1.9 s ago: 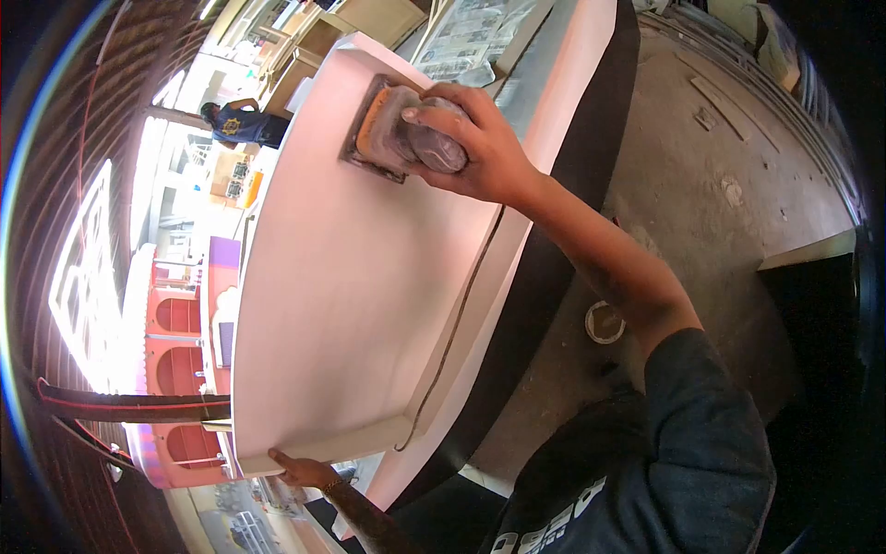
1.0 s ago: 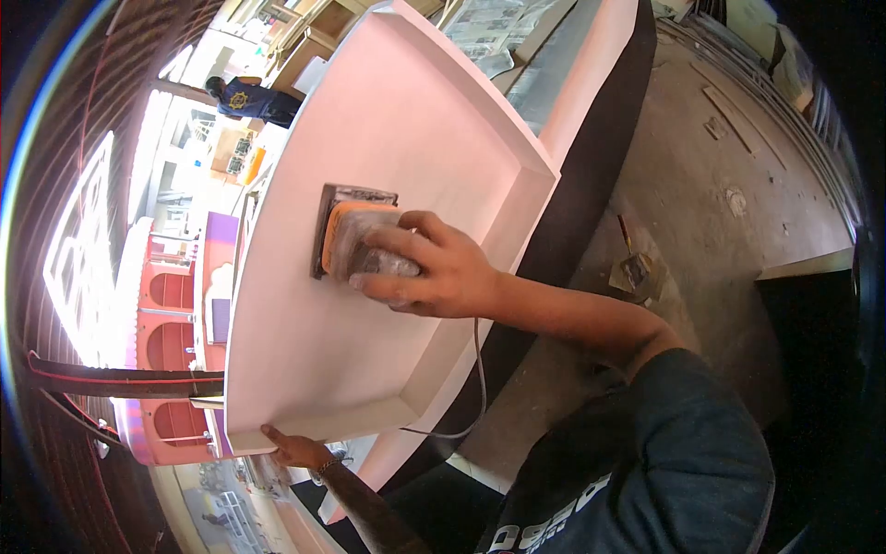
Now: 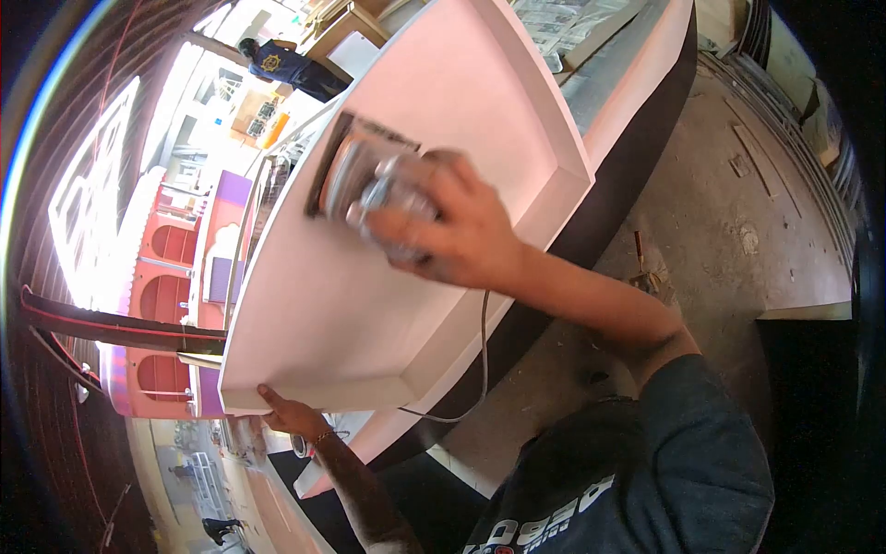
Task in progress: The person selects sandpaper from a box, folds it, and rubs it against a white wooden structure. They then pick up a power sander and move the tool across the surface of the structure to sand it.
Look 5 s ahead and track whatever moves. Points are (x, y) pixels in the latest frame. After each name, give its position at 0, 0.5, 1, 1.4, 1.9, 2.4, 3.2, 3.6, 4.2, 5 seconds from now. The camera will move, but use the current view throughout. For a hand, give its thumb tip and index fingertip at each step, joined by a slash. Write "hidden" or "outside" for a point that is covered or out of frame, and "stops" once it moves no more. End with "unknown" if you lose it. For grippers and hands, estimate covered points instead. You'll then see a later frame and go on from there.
orange and grey power sander: (371, 183) (449, 79) (312, 240) (283, 363) (417, 174) (362, 262) (296, 363) (290, 382) (320, 371) (364, 341)
white wooden structure: (395, 229) (391, 225) (399, 247) (389, 251) (393, 249) (365, 282) (332, 337) (319, 345) (356, 289) (384, 267)
left hand: (263, 383)/(273, 385) (269, 381)/(263, 381) (259, 381)/(260, 378) (262, 382)/(259, 378) (263, 380)/(259, 383) (258, 383)/(257, 376) (251, 396)/(267, 368) (254, 402)/(260, 367) (299, 393)/(302, 370) (291, 405)/(303, 386)
right hand: (399, 242)/(362, 218) (466, 96)/(482, 35) (347, 293)/(300, 257) (313, 406)/(282, 414) (428, 188)/(466, 134) (386, 289)/(401, 235) (319, 377)/(315, 356) (317, 396)/(295, 384) (343, 387)/(334, 375) (378, 375)/(379, 349)

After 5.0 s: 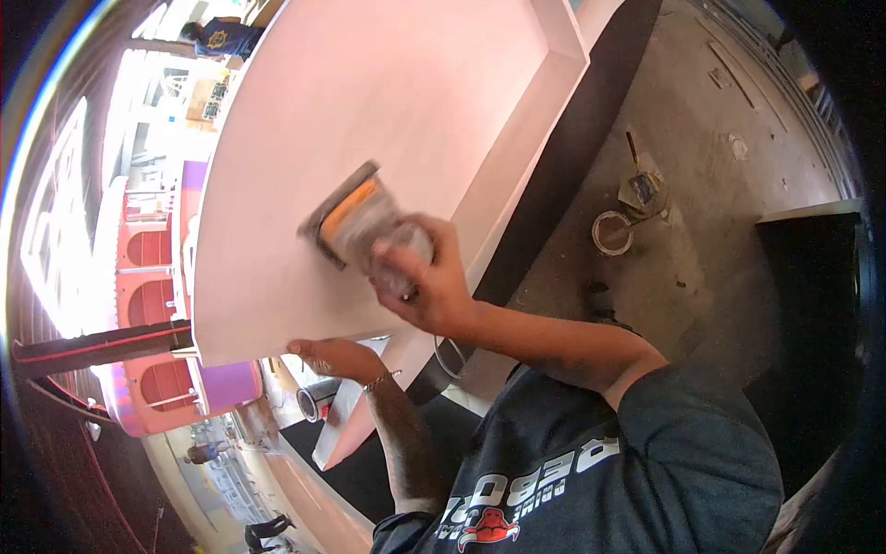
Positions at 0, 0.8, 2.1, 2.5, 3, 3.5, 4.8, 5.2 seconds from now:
orange and grey power sander: (365, 229) (521, 34) outside (302, 179) (312, 151) outside (497, 48) (396, 180)
white wooden structure: (374, 159) (372, 142) (368, 146) (371, 143) (377, 129) (373, 122) (383, 141) (375, 145)
left hand: (285, 345)/(297, 326) (289, 314)/(281, 348) (289, 314)/(274, 332) stops
right hand: (387, 276)/(387, 229) (535, 29)/(565, 20) (465, 4)/outside (343, 241)/(300, 200) (355, 206)/(318, 161) outside (516, 37)/(552, 22) (419, 215)/(442, 163)

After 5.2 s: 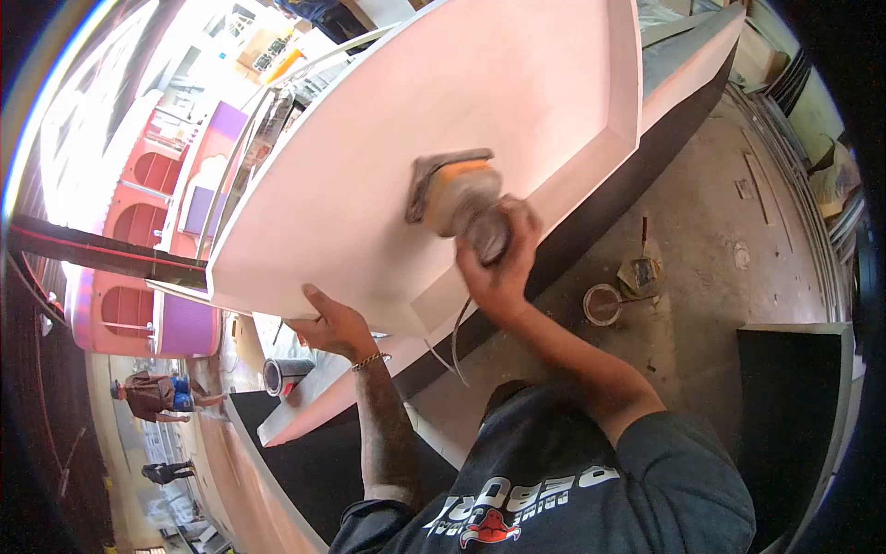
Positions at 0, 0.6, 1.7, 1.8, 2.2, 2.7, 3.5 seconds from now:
orange and grey power sander: (460, 198) (383, 281) (405, 292) (407, 292) (367, 287) (372, 291) (325, 287)
white wooden structure: (443, 159) (426, 172) (403, 209) (401, 208) (403, 200) (405, 194) (416, 181)
left hand: (305, 284)/(290, 293) (325, 323)/(322, 298) (346, 318)/(323, 301) stops
right hand: (466, 235)/(506, 198) (393, 315)/(385, 306) (418, 322)/(405, 318) (420, 321)/(408, 318) (390, 320)/(370, 318) (391, 324)/(372, 324) (349, 330)/(320, 323)

